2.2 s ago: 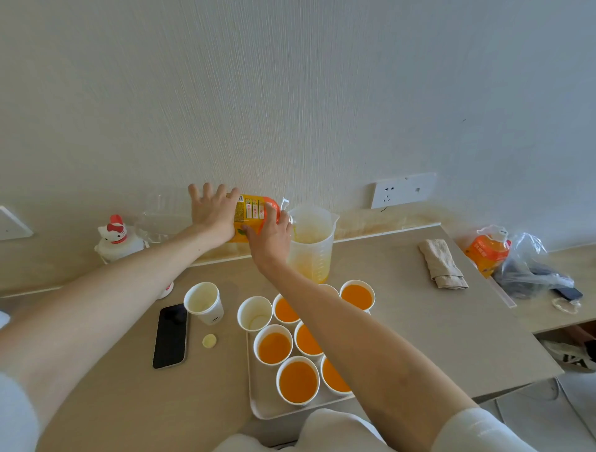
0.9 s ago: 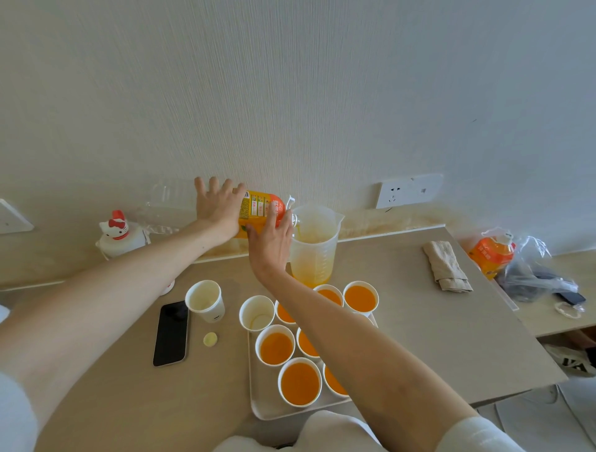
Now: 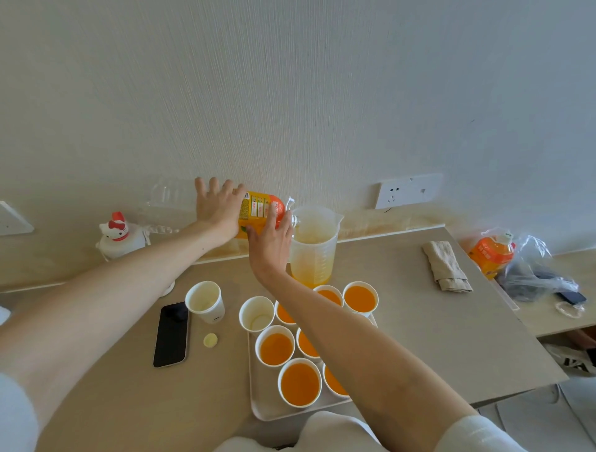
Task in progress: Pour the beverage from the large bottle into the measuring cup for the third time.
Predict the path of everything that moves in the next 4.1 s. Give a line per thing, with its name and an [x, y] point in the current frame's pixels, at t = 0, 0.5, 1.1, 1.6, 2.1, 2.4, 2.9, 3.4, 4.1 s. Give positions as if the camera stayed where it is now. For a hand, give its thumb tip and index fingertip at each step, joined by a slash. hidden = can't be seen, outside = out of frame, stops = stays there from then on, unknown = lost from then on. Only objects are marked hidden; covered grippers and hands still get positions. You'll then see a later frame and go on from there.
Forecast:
large orange juice bottle: [247, 212] [248, 212] [245, 213] [234, 226] [224, 206] [232, 220] [231, 235] stops
left hand: [234, 224]/[240, 184] [234, 224]/[240, 184] [227, 224]/[238, 185] [226, 245]/[224, 205] [237, 231]/[209, 198] [240, 243]/[221, 209] [244, 251]/[224, 231] [229, 261]/[225, 262] [279, 249]/[269, 237]
right hand: [250, 224]/[274, 203] [250, 225]/[274, 203] [250, 227]/[271, 203] [249, 228]/[257, 209] [265, 226]/[262, 212] [252, 233]/[254, 211] [257, 243]/[251, 229] [247, 253]/[249, 237] [320, 260]/[320, 263]

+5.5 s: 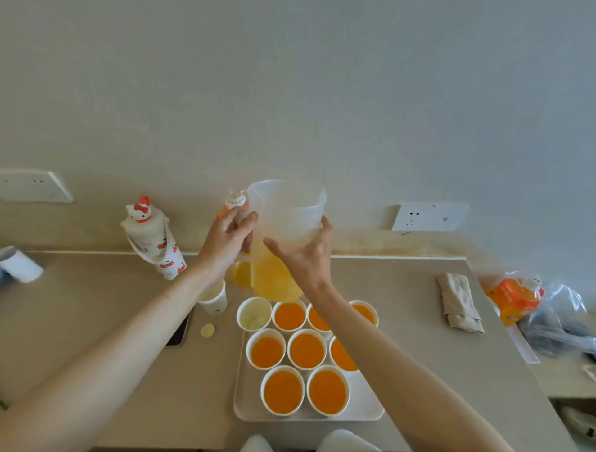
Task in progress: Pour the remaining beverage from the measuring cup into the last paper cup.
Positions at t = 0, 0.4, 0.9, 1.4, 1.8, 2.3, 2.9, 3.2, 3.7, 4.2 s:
translucent plastic measuring cup: [282, 239] [206, 276] [173, 324] [171, 338] [178, 340] [181, 337] [179, 336] [178, 334] stops
left hand: [254, 212]/[253, 228] [184, 232]/[159, 261] [172, 275]/[137, 295] [190, 286]/[152, 301] [199, 288]/[165, 304] [205, 285]/[175, 301] [211, 284]/[179, 297] [211, 281]/[180, 294] stops
right hand: [262, 241]/[316, 213] [192, 282]/[253, 255] [161, 322]/[222, 304] [173, 325]/[213, 320] [184, 325]/[214, 321] [191, 320]/[216, 320] [193, 318]/[212, 321] [192, 317]/[208, 320] [191, 317]/[207, 318] [190, 318]/[205, 316]

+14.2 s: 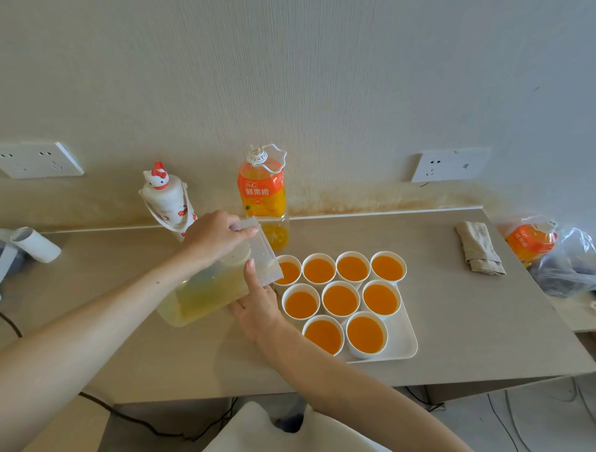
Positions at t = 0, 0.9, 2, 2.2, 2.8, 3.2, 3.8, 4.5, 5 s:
translucent plastic measuring cup: [220, 274] [221, 273] [221, 286] [229, 298] [237, 299] stops
left hand: [256, 225]/[228, 236] [256, 222]/[229, 233] [243, 240]/[213, 250] [261, 255]/[229, 261] [278, 254]/[249, 262] [282, 251]/[253, 258] stops
right hand: [242, 262]/[240, 260] [247, 260]/[240, 258] [225, 280]/[259, 280] [235, 291]/[268, 293] [246, 285]/[260, 289] [249, 282]/[263, 282] [255, 284]/[264, 287] stops

